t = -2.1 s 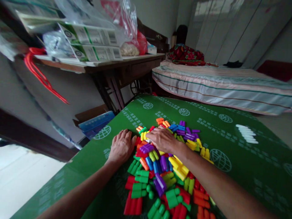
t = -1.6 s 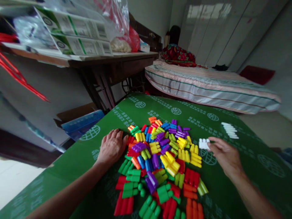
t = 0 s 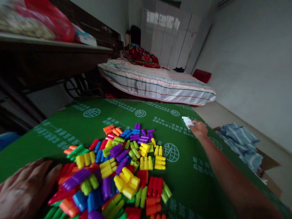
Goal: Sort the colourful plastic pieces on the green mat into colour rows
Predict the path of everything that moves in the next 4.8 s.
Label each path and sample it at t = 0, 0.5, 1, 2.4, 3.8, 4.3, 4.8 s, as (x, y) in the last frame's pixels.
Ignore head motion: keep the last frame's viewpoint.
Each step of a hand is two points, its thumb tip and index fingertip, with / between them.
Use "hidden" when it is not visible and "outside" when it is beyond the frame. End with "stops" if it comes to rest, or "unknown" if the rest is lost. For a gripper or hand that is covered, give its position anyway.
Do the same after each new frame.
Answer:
yellow ridged plastic piece: (129, 179) (129, 179) (129, 179) (144, 210) outside outside (201, 218)
right hand: (189, 126)/(191, 123) (191, 125)/(194, 123) (184, 140)/(184, 139) (144, 207)/(141, 190) outside outside outside/(200, 209)

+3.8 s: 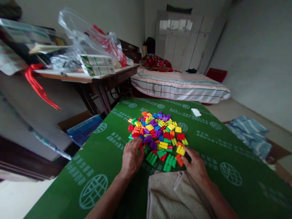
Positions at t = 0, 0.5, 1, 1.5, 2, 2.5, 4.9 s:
yellow ridged plastic piece: (181, 150) (178, 148) (194, 144) (189, 145) (187, 142) (190, 142) (200, 116)
right hand: (184, 156)/(182, 148) (181, 155)/(178, 147) (196, 148)/(195, 144) (192, 150)/(190, 147) (190, 145)/(188, 144) (189, 146)/(189, 144) (199, 117)/(202, 119)

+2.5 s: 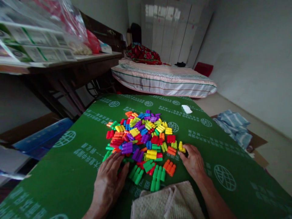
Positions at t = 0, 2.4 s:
yellow ridged plastic piece: (182, 147) (191, 115)
right hand: (181, 151)/(181, 148) (190, 116)/(193, 117)

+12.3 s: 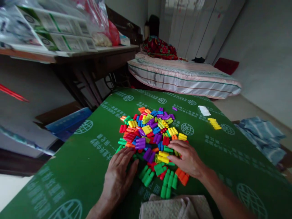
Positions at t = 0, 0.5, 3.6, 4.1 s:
yellow two-prong plastic piece: (163, 157) (169, 156) (212, 117) (212, 117)
left hand: (137, 162)/(136, 152) (131, 162)/(130, 154) unknown
right hand: (169, 156)/(165, 148) (171, 160)/(168, 154) (211, 118)/(213, 116) (214, 113)/(214, 117)

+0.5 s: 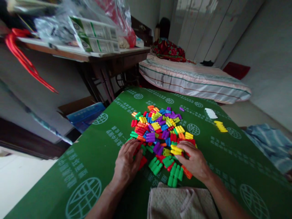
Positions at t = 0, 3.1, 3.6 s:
yellow two-prong plastic piece: (176, 150) (218, 119) (217, 119)
right hand: (178, 154)/(175, 148) (217, 120)/(218, 119) (220, 115)/(220, 120)

